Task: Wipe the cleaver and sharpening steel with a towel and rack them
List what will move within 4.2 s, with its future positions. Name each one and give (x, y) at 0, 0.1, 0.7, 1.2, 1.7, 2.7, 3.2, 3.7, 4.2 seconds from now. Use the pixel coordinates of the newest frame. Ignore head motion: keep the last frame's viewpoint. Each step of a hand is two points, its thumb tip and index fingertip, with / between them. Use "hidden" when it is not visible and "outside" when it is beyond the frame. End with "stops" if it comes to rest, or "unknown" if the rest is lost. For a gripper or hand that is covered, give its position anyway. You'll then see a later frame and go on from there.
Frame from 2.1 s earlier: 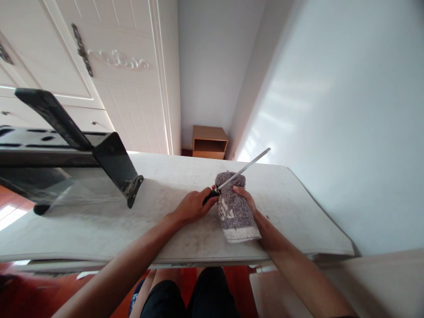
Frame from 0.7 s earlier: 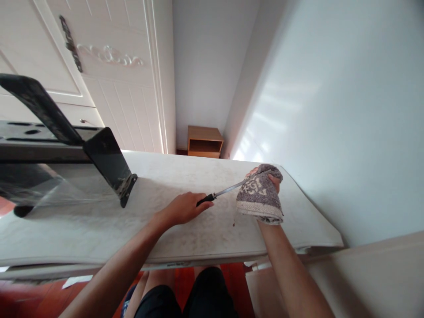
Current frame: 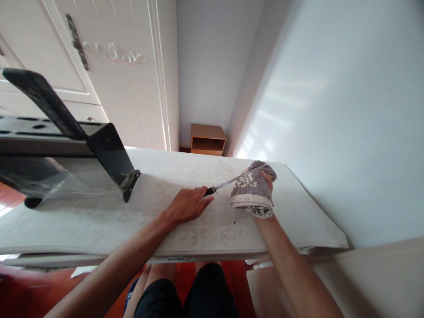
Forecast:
sharpening steel with black handle: (231, 181) (229, 180) (229, 174) (231, 182) (232, 182) (228, 181) (226, 176) (220, 171) (229, 181)
gray-purple patterned towel: (254, 189) (249, 190) (228, 200) (235, 207) (235, 206) (226, 199) (226, 195) (214, 192) (219, 195)
left hand: (211, 197)/(204, 197) (210, 196)/(205, 197) (207, 190)/(206, 192) (215, 198)/(208, 207) (211, 198)/(208, 205) (209, 194)/(210, 202) (208, 188)/(207, 198) (208, 187)/(203, 194) (211, 194)/(209, 198)
right hand: (261, 171)/(254, 169) (255, 172)/(248, 170) (228, 180)/(223, 185) (233, 189)/(222, 175) (237, 188)/(225, 168) (225, 182)/(228, 176) (239, 175)/(229, 174) (225, 189)/(220, 181) (229, 190)/(228, 175)

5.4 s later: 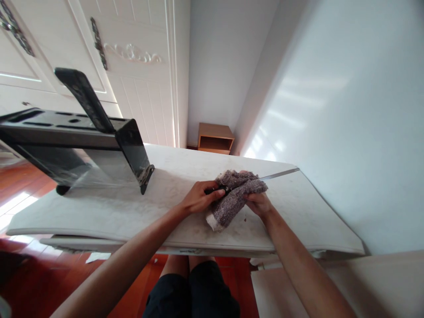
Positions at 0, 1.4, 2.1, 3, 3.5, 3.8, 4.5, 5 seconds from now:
sharpening steel with black handle: (246, 183) (245, 181) (244, 181) (237, 178) (232, 171) (232, 171) (251, 178) (243, 178)
gray-purple patterned towel: (234, 196) (232, 189) (229, 188) (239, 183) (261, 176) (265, 180) (263, 179) (239, 194)
left hand: (224, 192)/(216, 198) (218, 180)/(215, 179) (208, 168)/(213, 177) (202, 168)/(202, 173) (196, 162)/(191, 164) (194, 160)/(191, 159) (224, 181)/(215, 183) (225, 190)/(223, 189)
right hand: (242, 197)/(240, 175) (240, 191)/(245, 172) (236, 191)/(244, 172) (249, 185)/(256, 168) (274, 179)/(278, 166) (277, 183)/(283, 169) (278, 177)/(277, 170) (251, 185)/(247, 179)

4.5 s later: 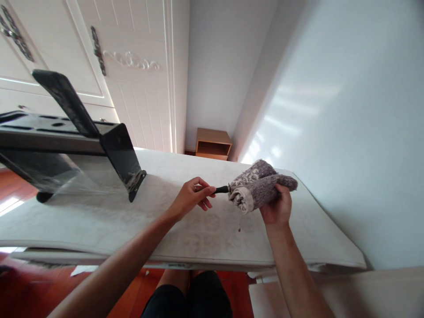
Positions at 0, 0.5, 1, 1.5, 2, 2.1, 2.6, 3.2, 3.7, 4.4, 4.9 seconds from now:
sharpening steel with black handle: (245, 185) (237, 185) (238, 182) (224, 170) (227, 173) (225, 172) (225, 167) (221, 166) (208, 159) (213, 162) (227, 168)
gray-purple patterned towel: (258, 186) (232, 202) (227, 208) (230, 211) (235, 201) (236, 199) (233, 195) (227, 194) (236, 191) (221, 201) (219, 207)
left hand: (217, 188)/(209, 191) (218, 198)/(216, 196) (221, 197)/(219, 198) (214, 189)/(212, 191) (209, 190)/(208, 188) (208, 188)/(206, 187) (203, 187)/(203, 185) (204, 187)/(203, 183) (200, 179)/(200, 181) (210, 184)/(210, 190) (214, 190)/(218, 190)
right hand: (273, 184)/(272, 177) (244, 193)/(242, 187) (232, 202)/(233, 193) (232, 206)/(237, 185) (230, 201)/(219, 180) (231, 199)/(221, 180) (232, 207)/(235, 184) (227, 201)/(229, 180) (241, 184)/(245, 173) (231, 180)/(223, 185) (217, 193)/(216, 187)

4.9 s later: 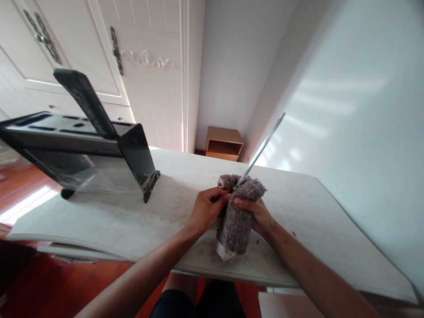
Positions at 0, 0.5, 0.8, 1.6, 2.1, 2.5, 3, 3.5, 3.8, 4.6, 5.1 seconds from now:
sharpening steel with black handle: (246, 172) (242, 171) (221, 184) (220, 186) (220, 185) (220, 184) (219, 181) (218, 182) (217, 184) (218, 173) (223, 165)
gray-purple patterned towel: (238, 216) (248, 214) (253, 231) (258, 233) (261, 234) (260, 240) (254, 233) (262, 239) (263, 242) (255, 236) (250, 233)
left hand: (231, 196)/(236, 196) (221, 186)/(219, 182) (223, 182)/(221, 182) (226, 186)/(224, 178) (226, 183)/(220, 179) (231, 184)/(221, 182) (231, 182)/(221, 181) (223, 183)/(222, 173) (222, 180)/(219, 173) (224, 173)/(220, 168) (240, 191)/(242, 192)
right hand: (236, 201)/(233, 192) (243, 193)/(236, 194) (239, 208)/(224, 197) unknown

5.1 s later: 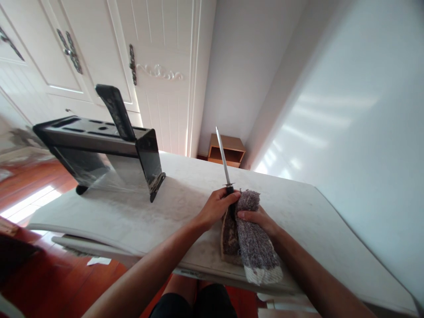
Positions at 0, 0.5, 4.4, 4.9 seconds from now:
sharpening steel with black handle: (226, 170) (224, 164) outside outside
gray-purple patterned towel: (250, 235) (257, 200) hidden hidden
left hand: (241, 194)/(242, 196) (226, 184)/(220, 192) unknown
right hand: (239, 214)/(232, 198) (264, 184)/(261, 183) unknown

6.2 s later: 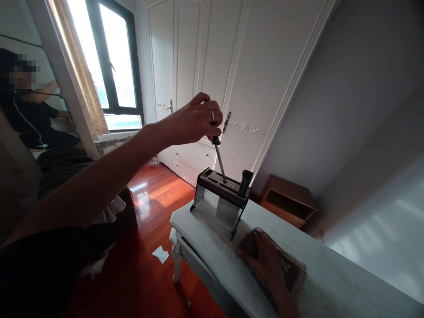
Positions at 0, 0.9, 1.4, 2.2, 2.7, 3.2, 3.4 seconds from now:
sharpening steel with black handle: (219, 157) (227, 178) (226, 179) (238, 189) hidden hidden hidden
gray-purple patterned towel: (275, 263) (275, 262) (275, 260) (279, 259) outside outside outside
left hand: (215, 133)/(213, 138) (226, 170)/(224, 175) (224, 176)/(226, 180) (252, 224)/(262, 232) (306, 311)/outside (307, 315)/outside (309, 316)/outside
right hand: (243, 249)/(255, 232) (244, 251)/(256, 233) (244, 250)/(255, 233) (249, 247)/(262, 233) (350, 292)/(377, 296) outside outside

